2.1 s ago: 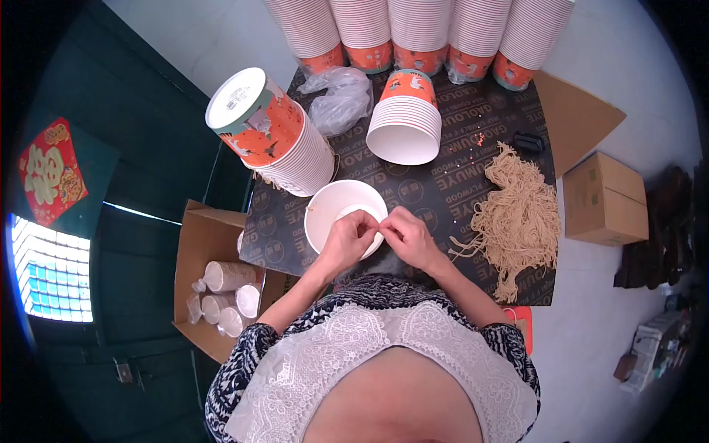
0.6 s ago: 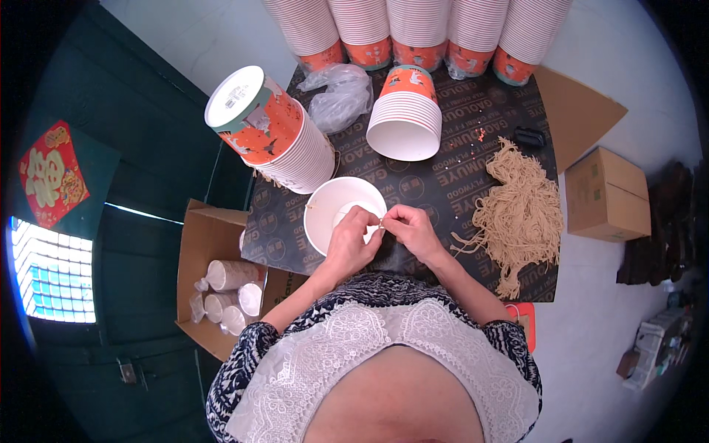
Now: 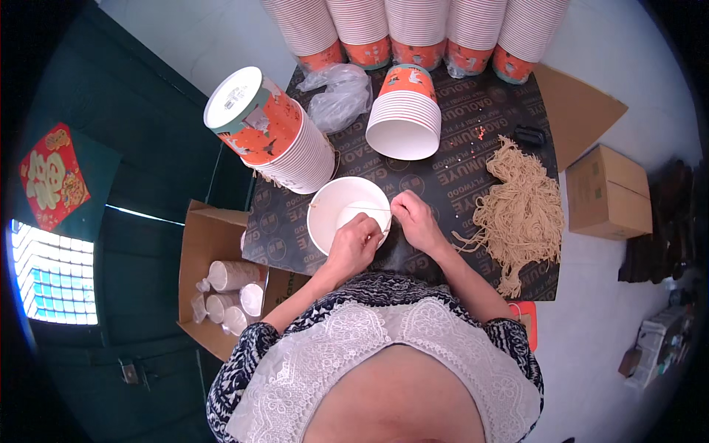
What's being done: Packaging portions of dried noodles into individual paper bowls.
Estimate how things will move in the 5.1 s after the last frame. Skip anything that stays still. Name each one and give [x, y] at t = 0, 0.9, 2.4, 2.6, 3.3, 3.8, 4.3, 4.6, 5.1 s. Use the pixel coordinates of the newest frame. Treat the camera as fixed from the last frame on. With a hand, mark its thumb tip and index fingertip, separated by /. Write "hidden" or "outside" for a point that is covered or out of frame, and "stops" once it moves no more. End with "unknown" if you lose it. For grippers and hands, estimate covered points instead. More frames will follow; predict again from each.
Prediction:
orange paper bowl: [347, 213] [353, 222] [168, 136] [179, 91] [225, 82] [234, 85] [249, 111] stops
piece of tan twine: [374, 209] hidden [212, 158] hidden hidden hidden hidden hidden hidden
left hand: [377, 235]/[374, 234] [336, 198]/[341, 181] [172, 158]/[173, 158] [186, 119]/[186, 120] [247, 111]/[230, 98] [213, 90]/[179, 69] [263, 142]/[236, 108] [337, 173]/[333, 149] [377, 156]/[368, 134]
right hand: [392, 208]/[395, 208] [358, 269]/[355, 263] [381, 239]/[372, 241] [388, 236]/[379, 237] [389, 225]/[380, 227] [392, 222]/[384, 225] [391, 220]/[384, 221] [423, 168]/[425, 161] [433, 139]/[439, 134]

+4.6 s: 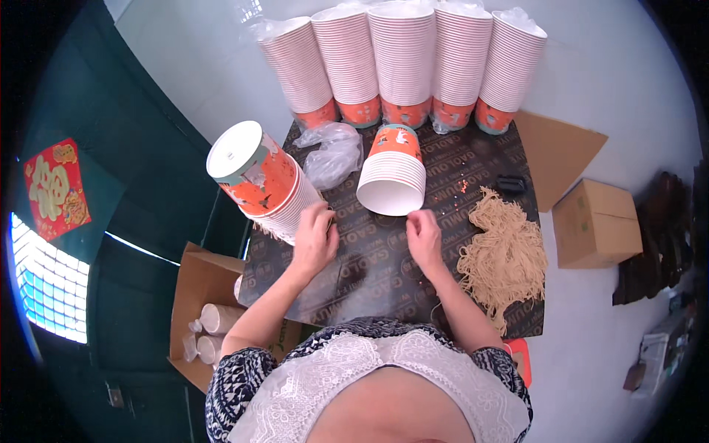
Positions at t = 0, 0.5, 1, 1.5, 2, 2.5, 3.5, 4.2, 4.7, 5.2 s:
orange paper bowl: [390, 196] [391, 196] [388, 202] [393, 203] [398, 146] [401, 133] [381, 235] [391, 249] [394, 254] [391, 260]
short stack of paper bowls: [393, 163] [393, 163] [393, 159] [395, 160] [396, 178] [395, 167] [392, 141] stops
left hand: [330, 228]/[327, 206] [367, 212]/[359, 191] [367, 212]/[360, 194] [375, 208]/[359, 179] [365, 154]/[367, 142] [329, 164]/[351, 155] [335, 226]/[353, 223] [335, 226]/[366, 226] [341, 235]/[367, 231] [345, 240]/[364, 228]
right hand: [409, 223]/[411, 217] [419, 195]/[424, 191] [418, 204]/[421, 200] [420, 197]/[426, 173] [435, 154]/[432, 152] [438, 153]/[427, 149] [433, 209]/[415, 213] [440, 210]/[418, 207] [432, 216]/[423, 212] [424, 228]/[421, 224]

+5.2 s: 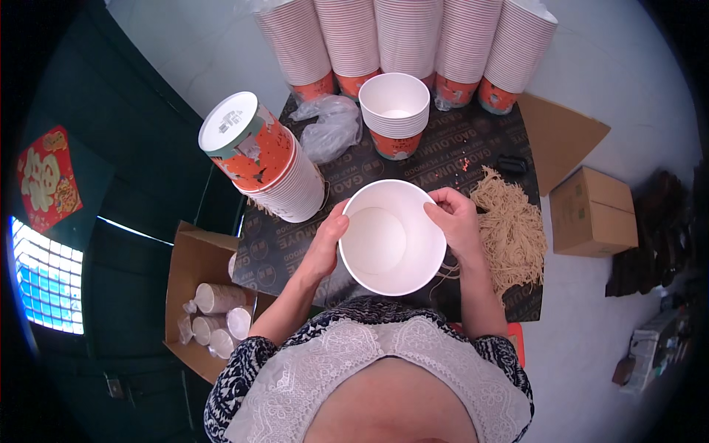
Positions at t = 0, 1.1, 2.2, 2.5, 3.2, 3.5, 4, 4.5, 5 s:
orange paper bowl: [391, 237] [369, 201] [364, 203] [360, 218] [337, 251] [332, 252] [347, 260] stops
left hand: [344, 215]/[363, 204] [370, 220]/[381, 212] [368, 220]/[378, 215] [374, 222]/[380, 217] [372, 230]/[373, 229] [365, 235]/[365, 237] [386, 225]/[384, 227] [381, 220]/[386, 217] [338, 225]/[342, 228]
right hand: [426, 205]/[422, 201] [391, 224]/[396, 218] [389, 229]/[391, 214] [389, 232]/[388, 217] [378, 239]/[380, 230] [372, 241]/[375, 235] [404, 216]/[395, 220] [438, 195]/[416, 200] [475, 167]/[471, 165]

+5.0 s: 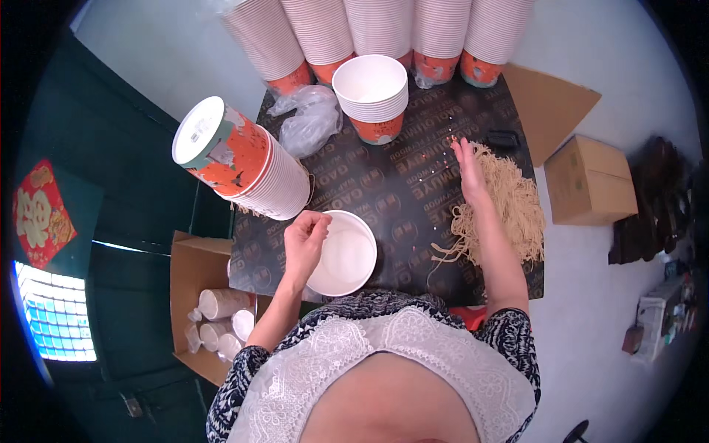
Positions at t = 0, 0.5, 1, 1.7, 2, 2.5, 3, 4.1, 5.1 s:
orange paper bowl: [338, 253] [338, 253] [338, 253] [338, 253] [338, 253] [338, 253] [338, 253] [335, 211] [359, 241]
piece of tan twine: hidden hidden hidden hidden hidden hidden [442, 254] [434, 254] [350, 212]
left hand: [324, 220]/[329, 222] [322, 218]/[327, 220] [316, 218]/[322, 219] [318, 222]/[323, 225] [319, 218]/[325, 221] [321, 221]/[326, 225] [313, 217]/[318, 220] [342, 253]/[345, 245] [348, 219]/[349, 217]
right hand: [463, 144]/[459, 142] [434, 229]/[435, 177] [413, 248]/[407, 197] [421, 156]/[437, 130] [433, 173]/[438, 166] [439, 152]/[439, 146] [416, 176]/[415, 175] [445, 243]/[441, 239] [357, 206]/[346, 198]

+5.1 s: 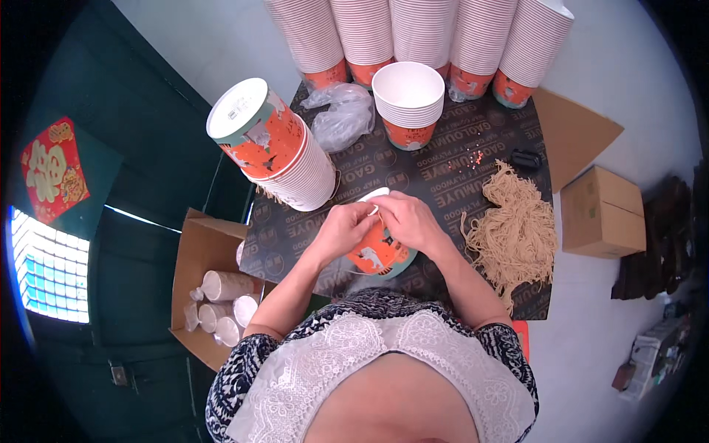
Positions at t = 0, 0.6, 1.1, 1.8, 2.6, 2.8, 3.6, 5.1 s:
orange paper bowl: [381, 240] [381, 233] [387, 237] [389, 244] [388, 248] [387, 245] [388, 247] [360, 234]
piece of tan twine: [374, 212] [377, 207] [380, 202] [388, 213] [386, 222] [390, 218] [400, 232] [447, 263]
left hand: [373, 218]/[374, 216] [359, 220]/[366, 217] [359, 225]/[374, 197] [383, 220]/[385, 217] [384, 224]/[384, 229] [378, 224]/[381, 218] [372, 239]/[372, 204] [373, 236]/[374, 202]
right hand: [385, 206]/[374, 196] [405, 194]/[393, 190] [407, 201]/[394, 192] [408, 209]/[397, 206] [393, 219]/[395, 217] [399, 218]/[402, 217] [402, 232]/[406, 231] [391, 235]/[394, 234]

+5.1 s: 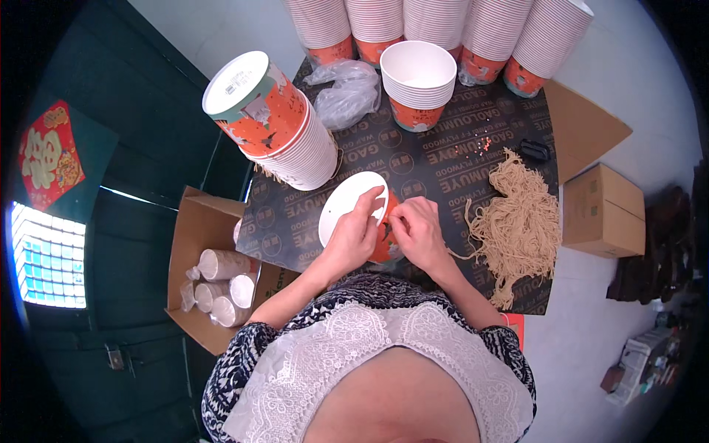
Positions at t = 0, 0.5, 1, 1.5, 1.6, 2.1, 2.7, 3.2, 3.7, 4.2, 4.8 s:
orange paper bowl: [361, 218] [358, 221] [345, 217] [345, 217] [345, 217] [345, 217] [345, 217] [345, 217] [345, 217] [345, 217] [343, 210]
piece of tan twine: [449, 250] [432, 221] [427, 217] [419, 211] [420, 210] [394, 214] [395, 207] [394, 211] [394, 217] [393, 207] [385, 206]
left hand: [375, 220]/[377, 185] [384, 225]/[386, 208] [379, 221]/[375, 221] [383, 214]/[381, 222] [385, 215]/[382, 221] [394, 224]/[394, 222] [390, 224]/[388, 222] [392, 226]/[391, 224] [389, 227]/[387, 222] [386, 218]/[386, 212] [382, 213]/[378, 210]
right hand: [394, 219]/[396, 218] [398, 227]/[400, 225] [391, 223]/[392, 224] [392, 229]/[390, 233] [392, 230]/[391, 233] [395, 214]/[396, 213] [404, 220]/[398, 210] [399, 221]/[401, 217] [399, 221]/[398, 218] [397, 215]/[394, 207] [397, 213]/[392, 205]

